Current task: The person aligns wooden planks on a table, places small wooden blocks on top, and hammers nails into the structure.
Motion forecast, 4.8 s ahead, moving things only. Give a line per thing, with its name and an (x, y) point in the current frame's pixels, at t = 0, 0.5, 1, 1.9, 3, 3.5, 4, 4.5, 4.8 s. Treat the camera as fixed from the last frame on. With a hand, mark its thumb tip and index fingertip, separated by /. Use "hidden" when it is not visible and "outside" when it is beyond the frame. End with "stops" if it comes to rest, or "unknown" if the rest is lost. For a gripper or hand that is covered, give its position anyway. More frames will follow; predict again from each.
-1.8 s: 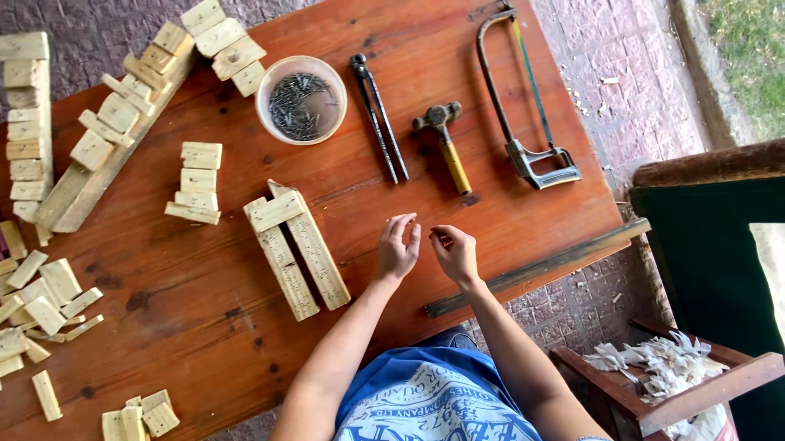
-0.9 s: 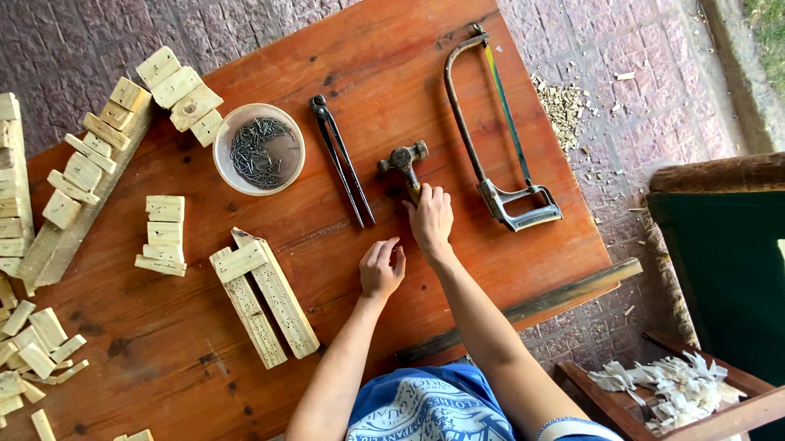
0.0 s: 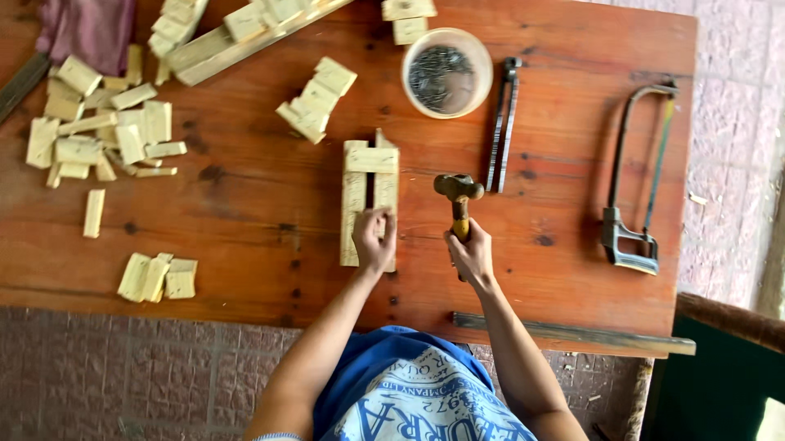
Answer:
ball-peen hammer with yellow handle: (460, 213) (383, 182) (370, 166) (371, 170) (369, 172) (382, 175) (386, 180) (379, 168) (385, 175)
left hand: (392, 214)/(394, 211) (364, 168)/(347, 144) (364, 172)/(349, 146) (367, 170)/(352, 146) (362, 170)/(344, 155) (361, 171)/(345, 159) (363, 171)/(353, 160) (363, 171)/(357, 161) (365, 172)/(360, 161)
right hand: (446, 232)/(450, 237) (389, 209)/(393, 207) (382, 197)/(385, 193) (384, 199)/(390, 195) (386, 197)/(392, 190) (393, 206)/(396, 200) (394, 211)/(398, 206) (390, 201)/(392, 195) (395, 205)/(398, 200)

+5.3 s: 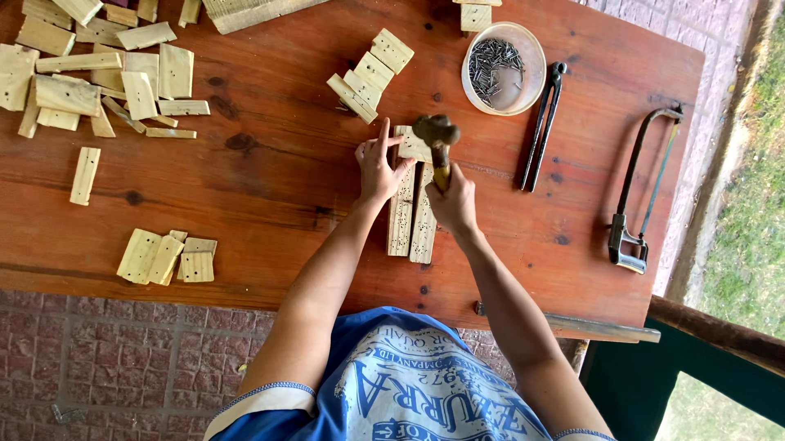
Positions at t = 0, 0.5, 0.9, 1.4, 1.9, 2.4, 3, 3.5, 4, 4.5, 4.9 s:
ball-peen hammer with yellow handle: (440, 157) (445, 149) (442, 150) (439, 170) (435, 205) (432, 204) (503, 235) (543, 216) (561, 157) (577, 156) (579, 157)
left hand: (417, 158)/(387, 119) (417, 159)/(384, 119) (415, 158)/(381, 117) (414, 162)/(378, 123) (416, 196)/(392, 155) (415, 197)/(393, 158) (504, 240)/(514, 221) (526, 222)/(527, 205) (529, 214)/(527, 200) (527, 214)/(525, 200) (507, 233)/(512, 225)
right hand: (437, 187)/(437, 181) (440, 182)/(442, 176) (438, 182)/(440, 177) (431, 201)/(435, 198) (412, 223)/(436, 224) (413, 227)/(439, 227) (512, 270)/(516, 251) (558, 240)/(576, 222) (575, 179)/(598, 162) (581, 190)/(591, 179) (534, 241)/(531, 237)

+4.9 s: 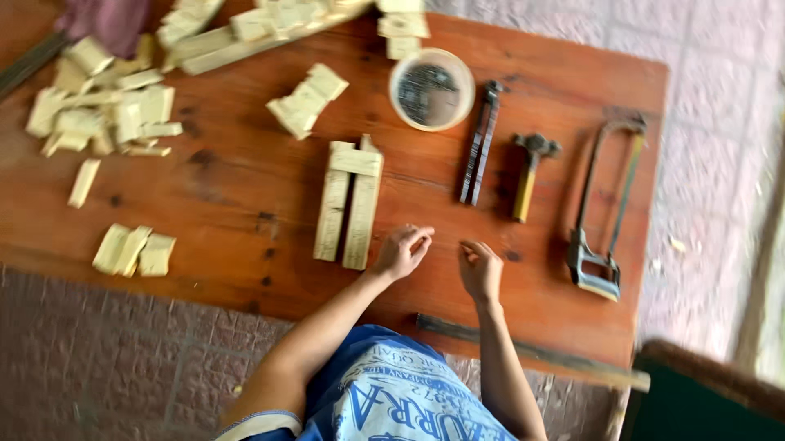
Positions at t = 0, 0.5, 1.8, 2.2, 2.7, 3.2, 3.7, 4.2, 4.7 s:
small flat wooden block with holes: (110, 247) (110, 247) (110, 247) (110, 247) (100, 244) (219, 236) (331, 212) (354, 180) (353, 179)
left hand: (426, 237)/(431, 228) (271, 258)/(271, 260) (95, 276)/(104, 278) (86, 276)/(98, 277) (68, 279)/(70, 271) (180, 259)/(179, 241) (300, 225)/(303, 209) (325, 180)/(327, 174) (322, 181)/(325, 173)
right hand: (459, 247)/(456, 242) (396, 263)/(396, 259) (140, 240)/(134, 227) (133, 241)/(129, 228) (97, 246)/(87, 222) (215, 257)/(215, 237) (330, 238)/(334, 224) (354, 205)/(359, 191) (348, 210)/(358, 196)

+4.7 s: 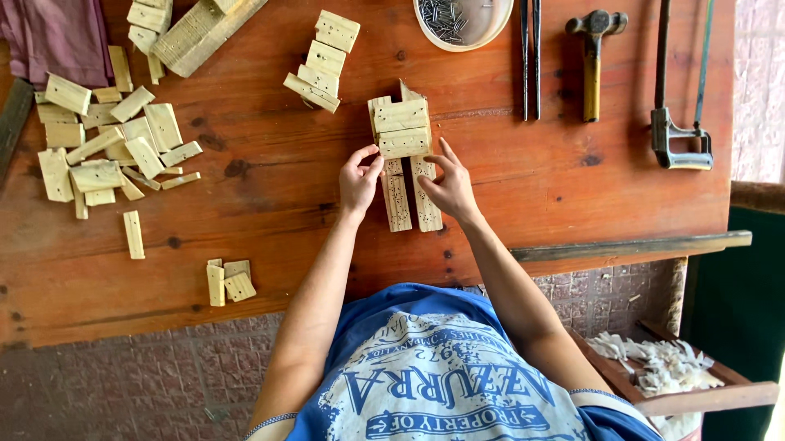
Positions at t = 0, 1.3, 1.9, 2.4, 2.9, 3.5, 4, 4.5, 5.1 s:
small metal nail: hidden hidden hidden hidden (447, 146) (422, 138) hidden hidden hidden
left hand: (381, 159)/(378, 149) (469, 180)/(469, 172) (466, 172)/(467, 170) (465, 176)/(466, 174) (444, 171)/(443, 165) (431, 177)/(416, 147) (431, 179)/(417, 148) (430, 182)/(417, 151) (434, 183)/(422, 153)
right hand: (422, 182)/(424, 162) (474, 119)/(472, 111) (454, 18)/(450, 3) (457, 13)/(458, 6) (447, 146)/(449, 142) (428, 137)/(427, 132) (426, 145)/(423, 143) (423, 147)/(420, 146) (431, 152)/(427, 141)

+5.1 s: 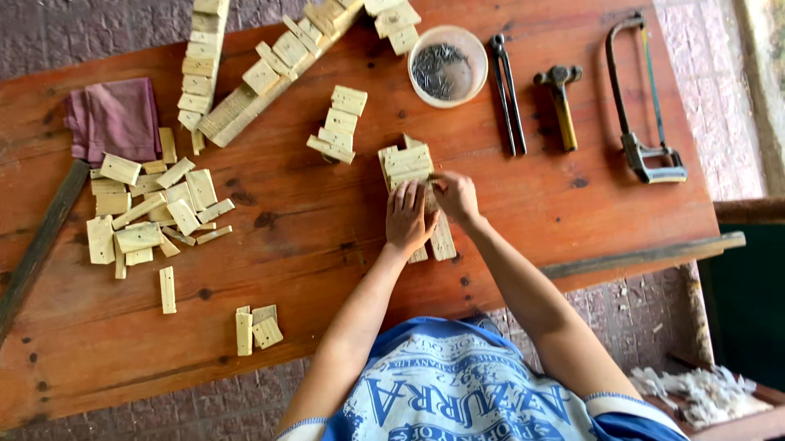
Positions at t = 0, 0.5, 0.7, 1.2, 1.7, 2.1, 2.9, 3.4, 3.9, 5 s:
ball-peen hammer with yellow handle: (562, 105) (562, 105) (562, 105) (562, 105) (562, 105) (562, 105) (587, 125) (529, 178) (459, 209) (451, 191)
left hand: (440, 211)/(426, 186) (440, 210)/(427, 183) (438, 213)/(426, 184) (439, 215)/(425, 187) (547, 199)/(545, 180) (567, 175)/(559, 163) (564, 177)/(558, 167) (506, 233)/(512, 212) (415, 199)/(406, 194) (427, 182)/(425, 182)
right hand: (433, 187)/(428, 178) (431, 180)/(430, 177) (431, 182)/(430, 179) (472, 238)/(470, 233) (542, 209)/(539, 203) (589, 120)/(586, 121) (573, 145)/(582, 148) (519, 204)/(518, 201) (459, 237)/(454, 230) (460, 211)/(457, 201)

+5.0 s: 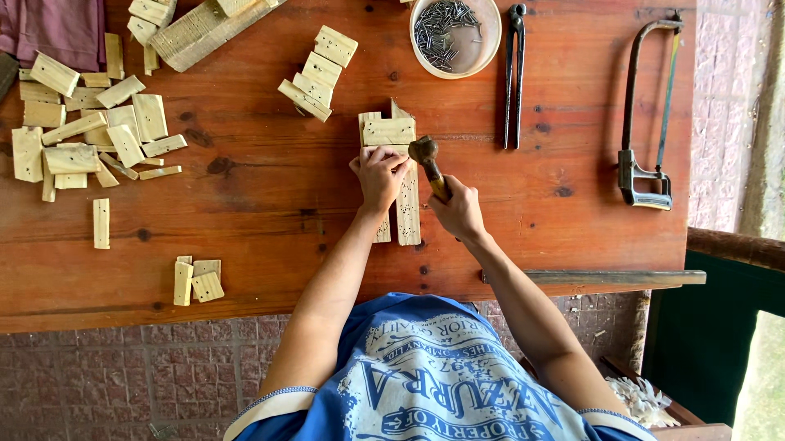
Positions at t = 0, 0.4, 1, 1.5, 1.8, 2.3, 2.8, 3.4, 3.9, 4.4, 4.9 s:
right hand: (438, 197)/(438, 184) (437, 198)/(436, 187) (439, 199)/(438, 190) (438, 198)/(437, 184) (434, 200)/(434, 188) (437, 198)/(436, 187) (437, 200)/(436, 189) (435, 199)/(435, 190) (437, 203)/(444, 197) (432, 204)/(441, 209) (431, 203)/(438, 209)

